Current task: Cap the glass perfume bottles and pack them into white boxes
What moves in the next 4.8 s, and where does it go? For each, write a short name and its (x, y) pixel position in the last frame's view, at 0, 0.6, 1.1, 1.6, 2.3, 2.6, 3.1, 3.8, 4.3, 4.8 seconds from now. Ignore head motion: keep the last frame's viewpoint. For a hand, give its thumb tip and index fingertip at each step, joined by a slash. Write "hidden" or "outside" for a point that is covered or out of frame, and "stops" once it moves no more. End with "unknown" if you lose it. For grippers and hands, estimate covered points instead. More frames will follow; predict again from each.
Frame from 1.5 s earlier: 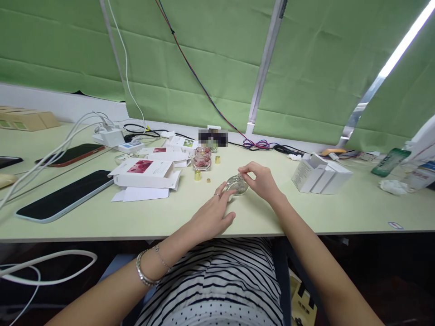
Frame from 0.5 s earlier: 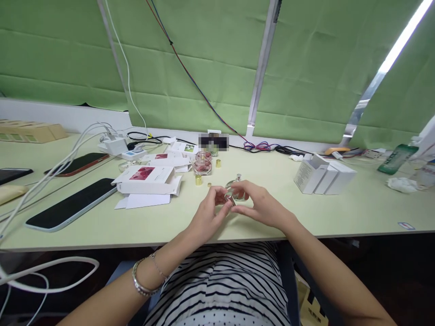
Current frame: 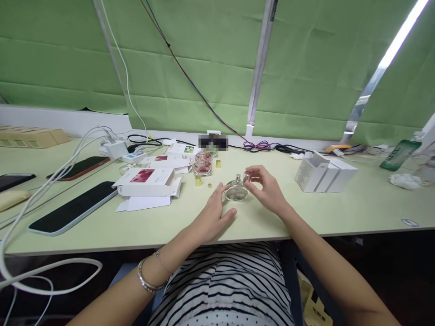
silver perfume cap: (246, 179) (250, 172) (241, 182) (240, 182) (242, 183) stops
small white box with printed text: (308, 173) (308, 173) (308, 173) (308, 173) (308, 173) (308, 173) (308, 173) (308, 173) (306, 172) (278, 174)
left hand: (235, 210)/(230, 187) (234, 215)/(237, 198) (235, 217)/(238, 200) (235, 217)/(238, 201) (236, 218)/(238, 204) (236, 217)/(238, 208) (235, 218)/(238, 210) (235, 217)/(238, 210) (234, 217)/(237, 205) (235, 219)/(229, 187)
right hand: (246, 184)/(246, 174) (250, 177)/(255, 169) (240, 192)/(241, 176) (239, 198)/(240, 176) (240, 199)/(243, 179) (241, 199)/(245, 180) (241, 199)/(245, 180) (294, 172)/(293, 159) (312, 174)/(315, 174) (287, 173)/(289, 179)

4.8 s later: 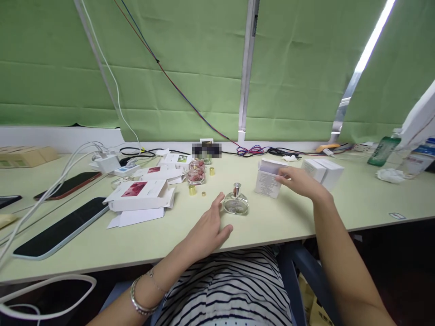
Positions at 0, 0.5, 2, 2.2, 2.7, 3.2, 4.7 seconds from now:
round clear glass perfume bottle: (236, 204) (238, 203) (243, 168) (243, 168) (244, 174) hidden hidden
silver perfume cap: (237, 189) (237, 189) (237, 155) (238, 155) (247, 163) hidden hidden
small white box with printed text: (269, 179) (252, 178) (246, 187) (247, 187) (245, 188) stops
left hand: (230, 227)/(223, 195) (239, 207)/(236, 198) (246, 170)/(243, 159) (247, 170)/(244, 160) (246, 173)/(248, 153) (245, 170)/(249, 161) (247, 174)/(246, 169)
right hand: (278, 177)/(281, 183) (259, 180)/(256, 175) (252, 187)/(254, 176) (252, 186)/(254, 174) (251, 187)/(253, 174) stops

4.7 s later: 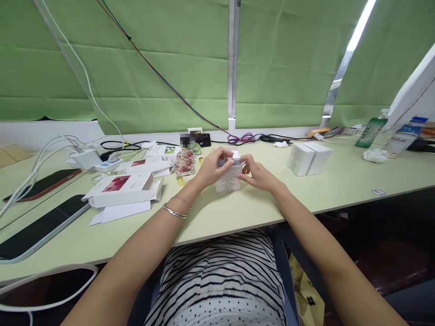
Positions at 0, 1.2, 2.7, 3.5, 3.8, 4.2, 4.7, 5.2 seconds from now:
left hand: (233, 161)/(232, 156) (232, 160)/(233, 162) (212, 148)/(216, 156) (217, 150)/(219, 155) (216, 151)/(218, 150) (216, 152)/(217, 151) (215, 153)/(217, 150) (211, 149)/(214, 149)
right hand: (238, 176)/(239, 164) (238, 176)/(239, 164) (247, 164)/(244, 155) (248, 166)/(237, 164) (249, 166)/(238, 165) (249, 167)/(238, 165) (247, 166)/(241, 154) (247, 164)/(241, 152)

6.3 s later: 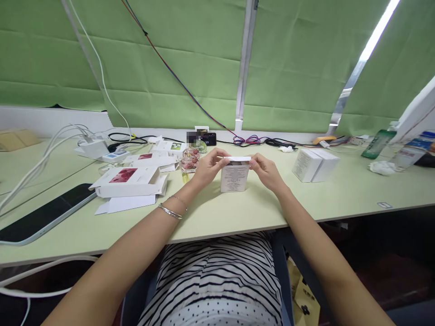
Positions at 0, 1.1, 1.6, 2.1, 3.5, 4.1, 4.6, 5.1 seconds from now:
small white box with printed text: (235, 176) (235, 177) (235, 177) (235, 177) (237, 176) (297, 165) stops
left hand: (230, 159)/(228, 157) (226, 162)/(224, 154) (225, 163)/(228, 163) (224, 165)/(229, 164) (225, 165)/(229, 163) (226, 178)/(229, 176) (228, 187)/(230, 185) (228, 188)/(232, 188)
right hand: (251, 160)/(249, 166) (250, 160)/(250, 165) (249, 161)/(251, 163) (250, 161)/(245, 162) (249, 173)/(249, 167) (300, 164)/(309, 155) (301, 162)/(311, 155) (308, 151)/(309, 151)

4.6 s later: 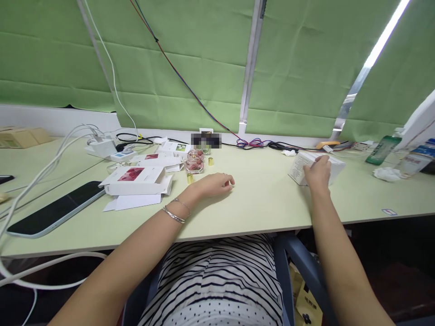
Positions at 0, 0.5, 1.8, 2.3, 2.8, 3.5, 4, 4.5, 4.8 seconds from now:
white box with red flower picture: (136, 180) (136, 180) (148, 174) (182, 183) (227, 196) (224, 200) stops
left hand: (231, 188)/(234, 187) (232, 189)/(236, 189) (137, 194)/(147, 172) unknown
right hand: (305, 166)/(315, 159) (311, 155)/(313, 155) (312, 158)/(311, 160) (312, 158)/(311, 160) (312, 157)/(310, 160) (252, 204)/(244, 185) (247, 210)/(239, 188) (249, 211)/(240, 190) (252, 216)/(240, 191)

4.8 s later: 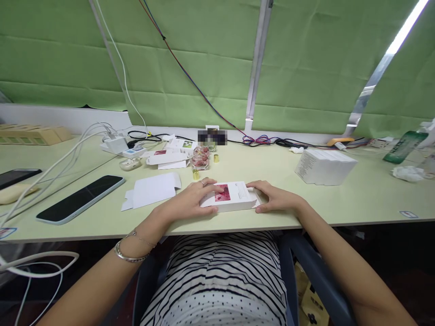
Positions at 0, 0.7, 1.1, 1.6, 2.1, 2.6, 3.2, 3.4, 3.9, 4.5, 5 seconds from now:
right hand: (256, 212)/(244, 187) (256, 208)/(248, 183) (255, 208)/(254, 189) (255, 209)/(254, 194) (255, 208)/(252, 194) (253, 208)/(250, 194) (252, 208)/(250, 192) (252, 208)/(251, 191) (251, 208)/(250, 191) (254, 187)/(252, 188) (253, 191)/(249, 194)

